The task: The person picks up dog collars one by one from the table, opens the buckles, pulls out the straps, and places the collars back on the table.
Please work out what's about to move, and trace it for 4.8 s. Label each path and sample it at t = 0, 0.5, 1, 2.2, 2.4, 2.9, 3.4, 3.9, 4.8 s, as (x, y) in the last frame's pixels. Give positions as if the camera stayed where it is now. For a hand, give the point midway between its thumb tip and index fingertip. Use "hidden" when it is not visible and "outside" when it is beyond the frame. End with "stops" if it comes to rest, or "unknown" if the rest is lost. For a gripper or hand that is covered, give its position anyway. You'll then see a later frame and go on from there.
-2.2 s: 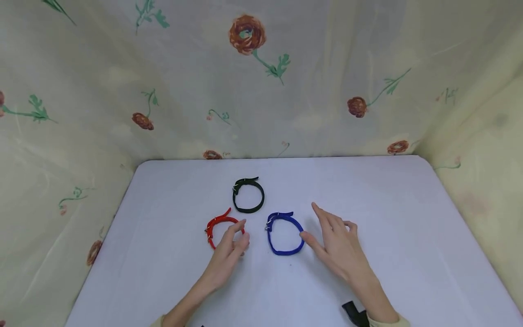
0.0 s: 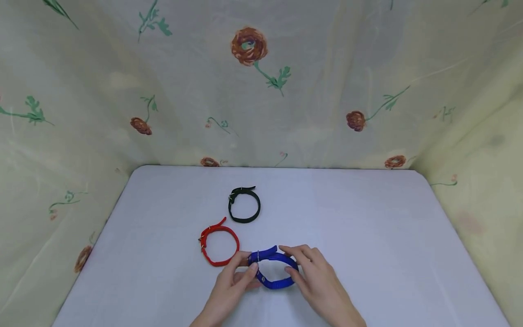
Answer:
blue dog collar: (274, 268) (274, 269) (278, 280) (280, 279) (279, 280) (281, 280) (277, 280) (278, 279) (272, 277)
left hand: (270, 251) (273, 254) (276, 260) (277, 257) (277, 257) (273, 258) (277, 260) (266, 251) (272, 254)
right hand: (291, 251) (285, 254) (277, 261) (281, 259) (278, 260) (282, 259) (278, 260) (283, 257) (285, 254)

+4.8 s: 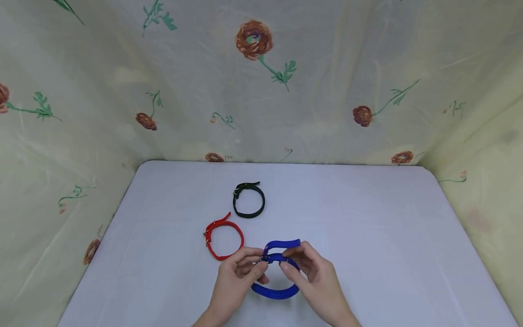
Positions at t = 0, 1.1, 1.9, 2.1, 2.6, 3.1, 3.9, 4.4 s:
left hand: (276, 250) (287, 259) (283, 250) (283, 251) (285, 251) (283, 250) (284, 252) (281, 255)

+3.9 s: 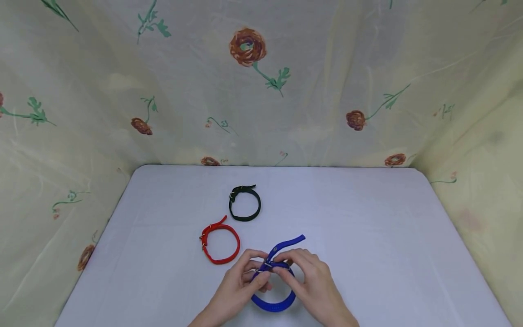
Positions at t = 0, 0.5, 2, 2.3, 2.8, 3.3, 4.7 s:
right hand: (283, 257) (285, 256) (300, 243) (298, 244) (289, 253) stops

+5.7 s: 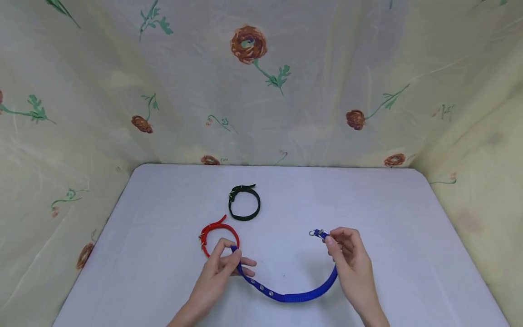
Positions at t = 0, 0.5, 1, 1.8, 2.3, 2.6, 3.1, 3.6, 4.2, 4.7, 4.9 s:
blue dog collar: (291, 296) (289, 270) (286, 255) (275, 277) stops
left hand: (253, 242) (228, 236) (218, 240) (212, 263) (211, 267) (211, 267) (207, 268) (214, 255) (218, 237) (218, 234) (218, 232)
right hand: (335, 229) (363, 223) (371, 230) (355, 262) (354, 264) (354, 264) (355, 265) (355, 261) (297, 242) (267, 228) (255, 227)

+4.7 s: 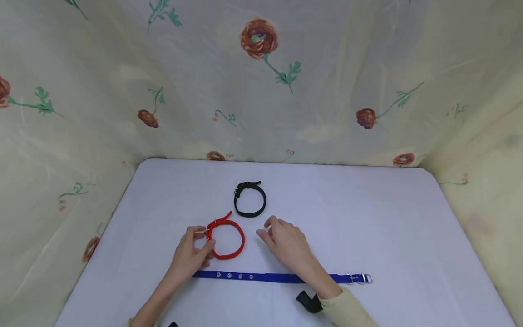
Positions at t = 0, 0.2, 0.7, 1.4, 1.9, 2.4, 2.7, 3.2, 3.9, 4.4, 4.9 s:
red dog collar: (225, 238) (225, 238) (225, 238) (232, 239) (246, 254) (258, 268) (263, 271) (265, 270) (273, 280) (273, 283) (278, 283)
left hand: (223, 231) (223, 229) (223, 229) (228, 228) (241, 238) (256, 246) (261, 249) (264, 250) (277, 261) (277, 265) (273, 261)
right hand: (272, 226) (260, 225) (250, 232) (258, 230) (270, 244) (279, 258) (281, 259) (285, 258) (276, 262) (274, 264) (279, 263)

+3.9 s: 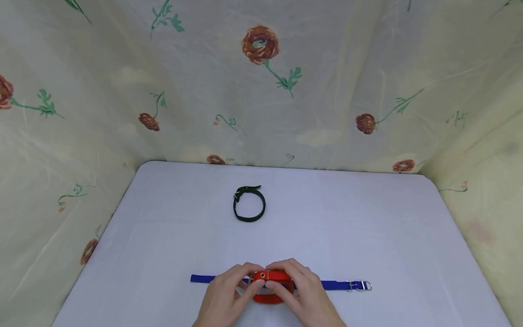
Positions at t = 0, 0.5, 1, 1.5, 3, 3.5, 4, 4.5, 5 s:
right hand: (275, 267) (273, 269) (277, 268) (278, 267) (275, 272) (277, 269) (283, 267) (287, 267) (289, 264)

